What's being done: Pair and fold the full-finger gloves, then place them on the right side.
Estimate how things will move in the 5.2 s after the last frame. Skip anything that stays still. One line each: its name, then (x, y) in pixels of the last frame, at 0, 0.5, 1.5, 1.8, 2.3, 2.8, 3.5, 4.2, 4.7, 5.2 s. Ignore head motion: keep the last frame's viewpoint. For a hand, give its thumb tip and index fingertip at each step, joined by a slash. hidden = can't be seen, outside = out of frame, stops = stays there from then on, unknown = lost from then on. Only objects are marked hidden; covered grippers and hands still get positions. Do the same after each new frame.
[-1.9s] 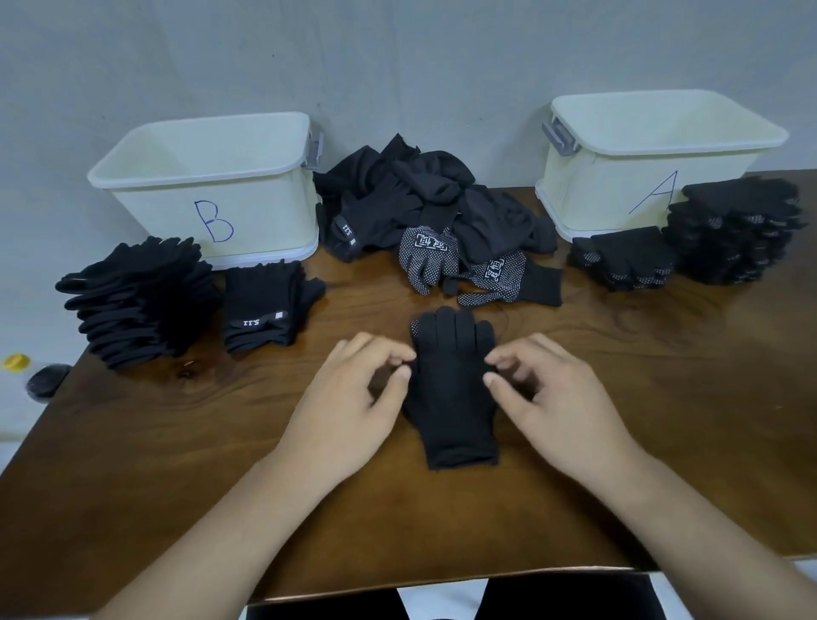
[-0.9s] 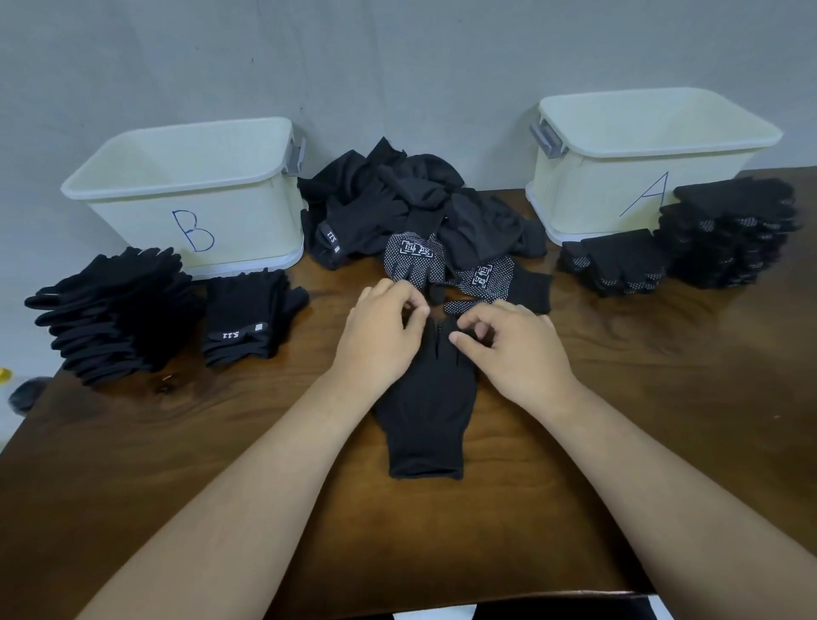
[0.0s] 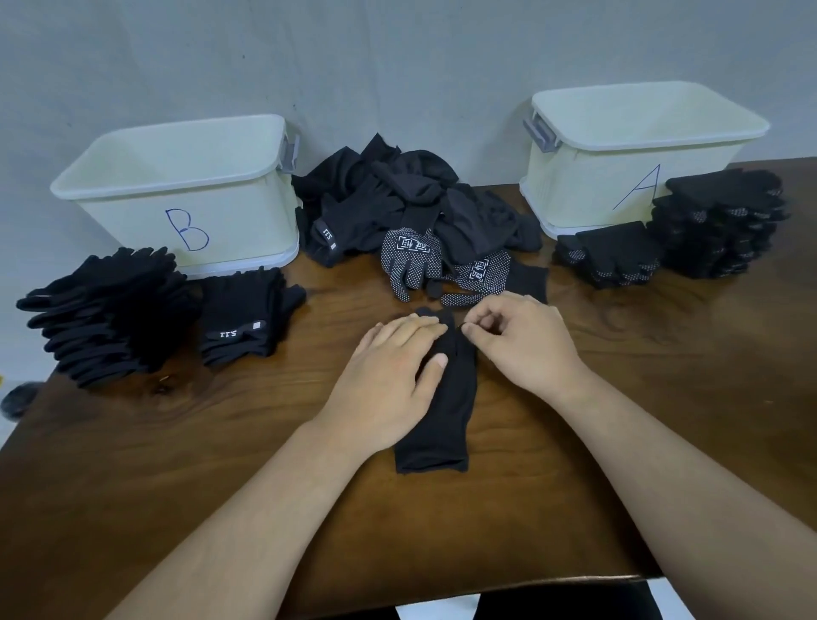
pair of black dotted gloves: (442, 394) (438, 392) (439, 392) (441, 388) (440, 382) (442, 388) (444, 389) (456, 397) (470, 391) (487, 385)
left hand: (439, 350)/(443, 321) (413, 333)/(422, 306) (384, 387)/(378, 406) (391, 449)/(418, 439) (422, 446)/(428, 434) (427, 437)/(419, 396) (435, 393)/(412, 351) (442, 438)/(443, 399) (456, 358)/(455, 340) (429, 339)/(459, 349)
right hand: (466, 324)/(470, 329) (451, 349)/(442, 342) (457, 474)/(459, 456) (458, 461)/(461, 456) (457, 453)/(460, 430) (472, 405)/(488, 419) (471, 388)/(477, 369) (485, 399)/(453, 380) (488, 382)/(485, 384) (511, 355)/(501, 339)

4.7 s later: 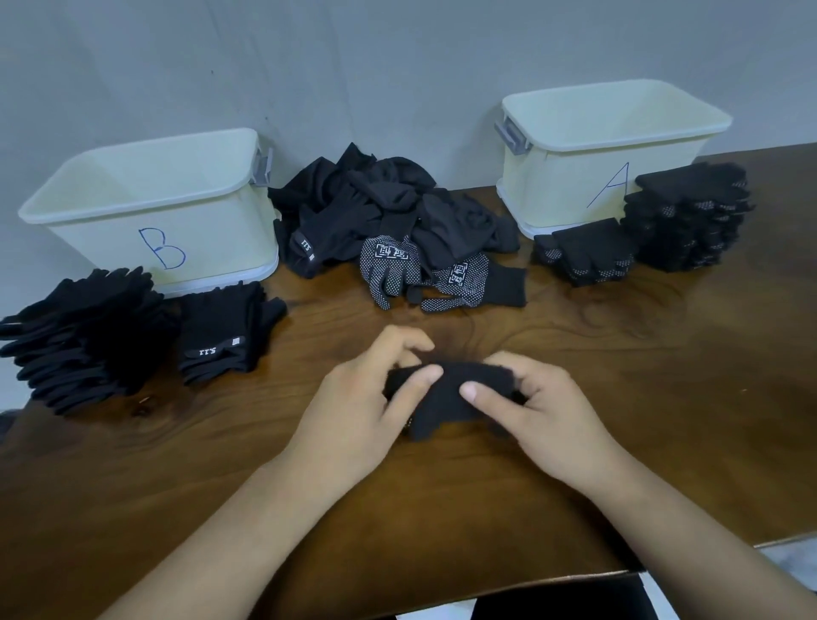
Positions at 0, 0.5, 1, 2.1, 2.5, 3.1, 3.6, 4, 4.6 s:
pair of black dotted gloves: (449, 396) (467, 389) (477, 361) (591, 235) stops
black glove with white dots and logo: (391, 262) (391, 262) (391, 262) (391, 262) (391, 262) (391, 262) (391, 262) (414, 298) (415, 372)
left hand: (432, 365)/(430, 347) (405, 347)/(436, 355) (443, 359)/(460, 334) (563, 223)/(572, 220) (563, 233)/(564, 219) (422, 300)/(424, 306) (355, 307)/(361, 296) (354, 291)/(359, 262) (379, 327)/(378, 314)
right hand: (466, 387)/(464, 389) (488, 358)/(478, 342) (498, 371)/(492, 341) (614, 237)/(617, 216) (624, 246)/(630, 225) (510, 292)/(501, 273) (416, 273)/(410, 253) (427, 258)/(433, 238) (436, 314)/(427, 280)

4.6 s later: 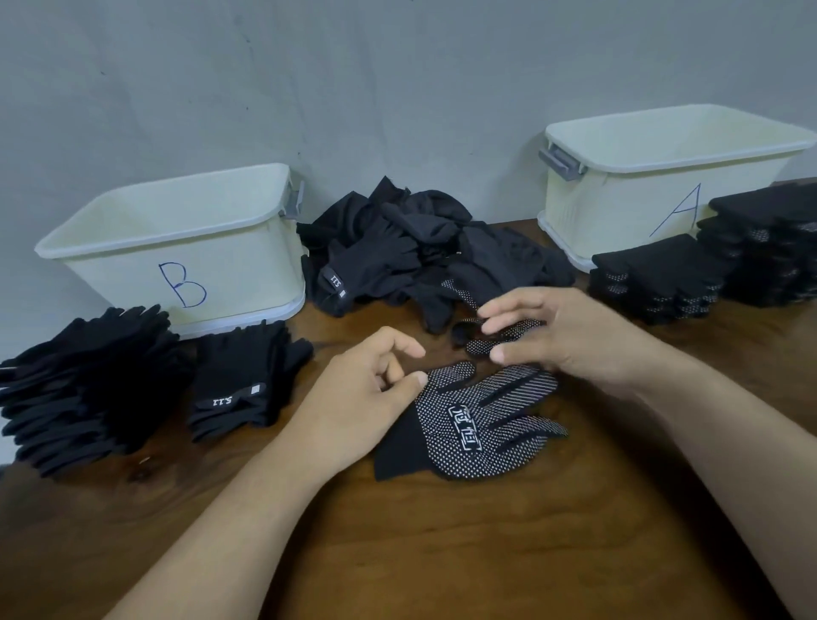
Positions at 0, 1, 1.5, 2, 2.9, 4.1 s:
black glove with white dots and logo: (466, 428) (464, 454) stops
black glove with white dots and logo: (500, 335) (532, 329) (529, 329) (508, 322) (508, 322) (530, 296)
left hand: (424, 372)/(422, 357) (470, 439)/(463, 406) (424, 372)/(421, 365) (396, 358)/(390, 343) stops
right hand: (492, 357)/(480, 316) (558, 331)/(550, 306) (520, 333)/(515, 304) (485, 307)/(478, 280) (510, 259)/(472, 234) (506, 227)/(501, 210)

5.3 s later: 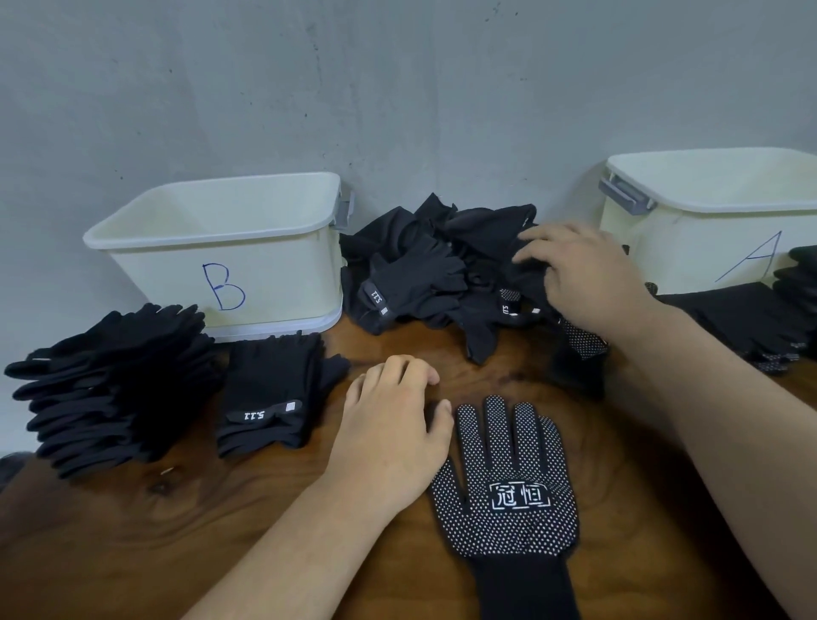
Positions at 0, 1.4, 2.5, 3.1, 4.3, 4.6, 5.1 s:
black glove with white dots and logo: hidden (466, 317) (552, 200) (541, 211) (538, 224) (508, 242) (494, 275)
black fingerless glove with 5.11 strap: hidden (497, 381) (496, 356) (458, 225) hidden hidden (446, 267)
left hand: (447, 390)/(441, 371) (444, 391)/(422, 339) (451, 359)/(460, 340) (402, 199)/(420, 173) (487, 103)/(446, 210) (408, 230)/(424, 283) (499, 548)/(500, 450)
right hand: (555, 276)/(517, 263) (484, 265)/(477, 257) (557, 186)/(578, 166) (533, 206)/(533, 159) (537, 135)/(526, 126) (514, 166)/(497, 163) (506, 206)/(488, 206)

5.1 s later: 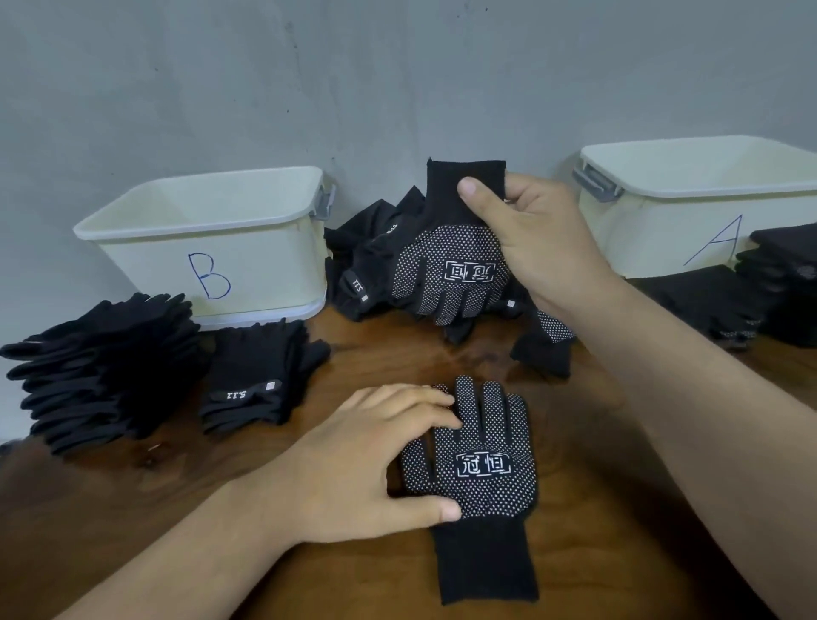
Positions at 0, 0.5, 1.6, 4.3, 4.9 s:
black glove with white dots and logo: (479, 478) (470, 464) (469, 455) (468, 491) (468, 491)
black glove with white dots and logo: (460, 258) (450, 300) (467, 355) (469, 446) (468, 447)
left hand: (459, 508)/(466, 422) (455, 493)/(456, 405) (445, 461)/(440, 391) (426, 452)/(420, 473) (469, 514)/(461, 459)
right hand: (468, 192)/(453, 193) (454, 236)/(437, 224) (477, 307)/(457, 294) (464, 508)/(428, 464) (489, 415)/(455, 377)

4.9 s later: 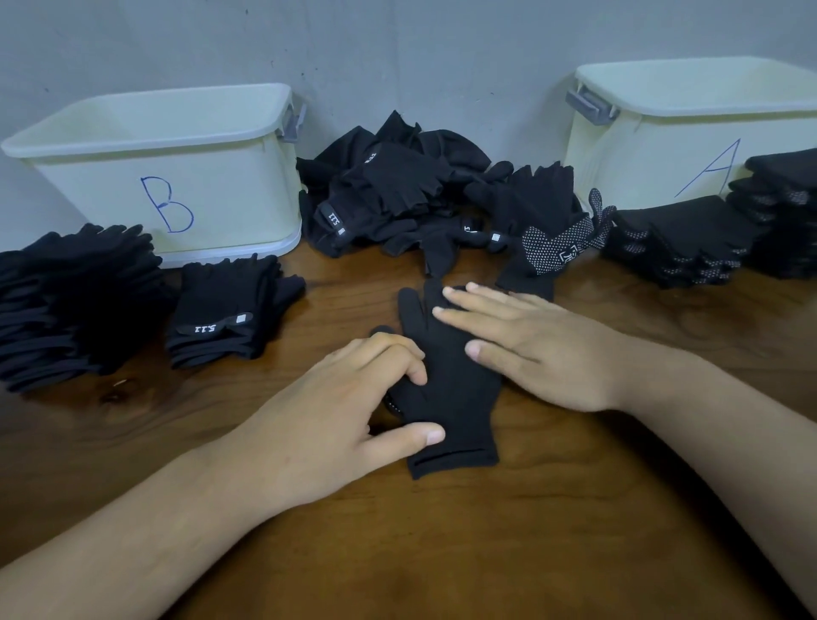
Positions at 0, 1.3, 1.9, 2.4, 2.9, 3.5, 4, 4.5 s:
black glove with white dots and logo: (447, 409) (447, 409) (447, 409) (447, 409) (447, 409) (447, 409) (441, 391) (440, 373)
left hand: (445, 433)/(440, 384) (387, 404)/(406, 385) (383, 398)/(394, 402) (409, 397)/(409, 388) (433, 433)/(411, 359) (427, 423)/(424, 376) (400, 412)/(416, 405) (434, 411)/(438, 398)
right hand: (470, 344)/(435, 308) (443, 447)/(446, 440) (454, 421)/(462, 431) (431, 418)/(426, 404) (463, 354)/(448, 298) (442, 355)/(423, 305) unknown

